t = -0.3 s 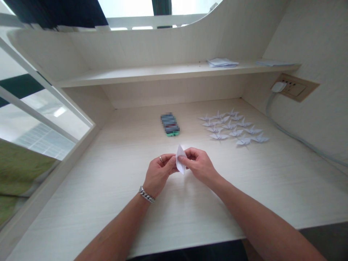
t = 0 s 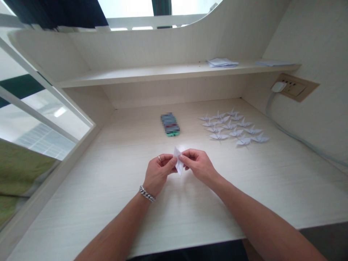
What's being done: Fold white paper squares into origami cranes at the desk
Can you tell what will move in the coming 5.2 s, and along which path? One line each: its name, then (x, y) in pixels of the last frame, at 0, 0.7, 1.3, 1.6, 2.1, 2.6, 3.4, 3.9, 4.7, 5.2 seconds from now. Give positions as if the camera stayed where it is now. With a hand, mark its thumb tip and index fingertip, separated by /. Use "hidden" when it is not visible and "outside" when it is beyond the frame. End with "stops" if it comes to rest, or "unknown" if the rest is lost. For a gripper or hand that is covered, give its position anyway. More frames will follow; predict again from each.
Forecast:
partly folded white paper: (178, 160) (178, 165) (181, 173) (181, 174) (180, 175) (183, 175) (179, 160) (180, 158) (182, 157) (178, 161)
left hand: (178, 159)/(177, 159) (181, 163)/(180, 165) (184, 168)/(180, 173) (184, 170)/(181, 174) (184, 171)/(180, 176) (186, 173)/(181, 178) (179, 161)/(175, 155) (182, 163)/(176, 155) (188, 173)/(186, 180) (176, 161)/(175, 158)
right hand: (178, 157)/(178, 160) (178, 159)/(177, 161) (178, 164)/(178, 164) (178, 165)/(179, 165) (179, 165)/(178, 166) (181, 152)/(181, 159) (177, 160)/(180, 162) (177, 156)/(181, 157) (180, 152)/(183, 155) (179, 157)/(178, 157)

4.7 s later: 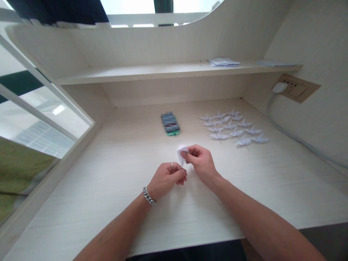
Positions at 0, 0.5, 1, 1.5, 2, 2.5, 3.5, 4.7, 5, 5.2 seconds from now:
partly folded white paper: (182, 157) (179, 161) (177, 161) (177, 160) (181, 160) (180, 164) (177, 166) (182, 161) stops
left hand: (188, 172)/(186, 179) (177, 160)/(175, 158) (177, 160)/(173, 156) (176, 158)/(175, 162) (178, 162)/(178, 168) (178, 162)/(178, 166) (175, 161)/(174, 164) stops
right hand: (181, 152)/(183, 154) (180, 156)/(179, 157) (178, 161)/(181, 158) (177, 164)/(179, 161) (179, 158)/(179, 161) (180, 161)/(180, 164) (178, 163)/(179, 168) (180, 156)/(181, 159) (181, 154)/(182, 157) (183, 152)/(184, 159)

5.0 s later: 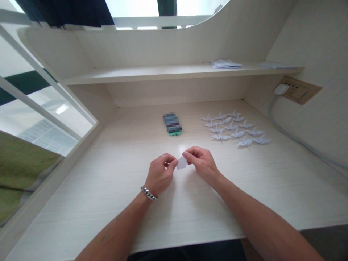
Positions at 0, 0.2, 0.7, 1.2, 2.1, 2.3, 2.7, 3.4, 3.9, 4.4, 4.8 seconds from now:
partly folded white paper: (182, 162) (182, 162) (180, 154) (178, 156) (178, 157) (179, 156) (178, 157) (182, 164) stops
left hand: (176, 161)/(176, 164) (177, 161)/(177, 165) (178, 157)/(177, 159) (183, 163)/(181, 163) (180, 159)/(177, 164) (179, 159)/(177, 163) (178, 158)/(175, 158) (182, 160)/(178, 161) (182, 164)/(179, 161) (181, 163)/(177, 159) (182, 163)/(179, 156)
right hand: (183, 153)/(183, 157) (184, 152)/(185, 159) (183, 154)/(182, 154) (181, 158)/(177, 152) (178, 163)/(176, 158) (179, 162)/(177, 157) (179, 159)/(179, 160) (180, 159)/(183, 157) (179, 160)/(184, 157) (181, 158)/(182, 156) (182, 159)/(182, 156)

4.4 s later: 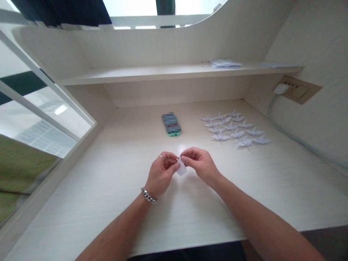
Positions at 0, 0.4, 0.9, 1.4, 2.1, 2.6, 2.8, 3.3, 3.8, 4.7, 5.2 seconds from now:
left hand: (181, 164)/(176, 160) (182, 164)/(179, 157) (181, 161)/(177, 158) (182, 164)/(178, 161) (184, 166)/(180, 166) (184, 164)/(182, 168) (183, 163)/(182, 168) (182, 163)/(181, 166) (183, 164)/(183, 167) (177, 160)/(175, 163) (179, 162)/(177, 168)
right hand: (180, 159)/(181, 157) (181, 160)/(182, 157) (180, 161)/(181, 157) (181, 162)/(180, 159) (184, 163)/(183, 161) (182, 160)/(182, 156) (181, 162)/(181, 157) (181, 160)/(181, 153) (181, 160)/(180, 153) (176, 166)/(180, 172) (176, 168)/(178, 174)

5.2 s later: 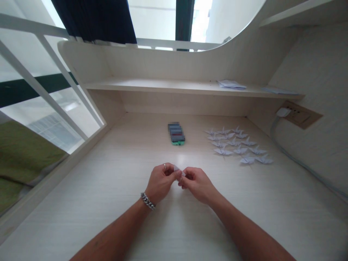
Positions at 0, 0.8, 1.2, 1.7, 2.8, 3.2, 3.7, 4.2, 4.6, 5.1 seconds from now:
left hand: (183, 172)/(180, 177) (179, 165)/(180, 161) (179, 166)/(179, 163) (179, 167)/(179, 165) (178, 165)/(172, 161) (181, 167)/(176, 163) (183, 168)/(176, 159) (185, 173)/(179, 162) (183, 168)/(181, 171) (182, 167)/(182, 162)
right hand: (179, 177)/(180, 183) (182, 170)/(180, 164) (182, 171)/(180, 164) (184, 170)/(184, 167) (181, 169)/(186, 165) (181, 169)/(184, 164) (182, 168)/(183, 171) (182, 169)/(184, 175) (180, 171)/(183, 177) (185, 164)/(186, 171)

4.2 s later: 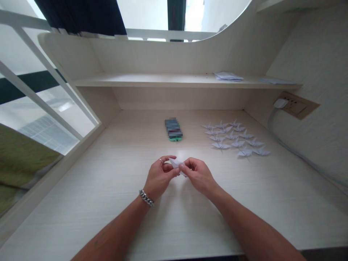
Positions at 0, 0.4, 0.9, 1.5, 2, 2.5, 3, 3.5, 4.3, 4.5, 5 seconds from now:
left hand: (183, 169)/(176, 159) (180, 165)/(178, 167) (179, 164)/(179, 158) (178, 166)/(179, 162) (176, 162)/(178, 159) (177, 163)/(172, 158) (179, 164)/(173, 159) (177, 163)/(176, 168) (180, 165)/(177, 172) (179, 164)/(175, 170) (177, 163)/(175, 167)
right hand: (179, 165)/(181, 171) (177, 167)/(181, 173) (182, 160)/(184, 167) (182, 162)/(182, 169) (181, 161)/(181, 168) (174, 171)/(174, 165) (179, 162)/(178, 170) (176, 170)/(179, 177) (179, 164)/(180, 170) (176, 169)/(178, 174) (179, 165)/(181, 170)

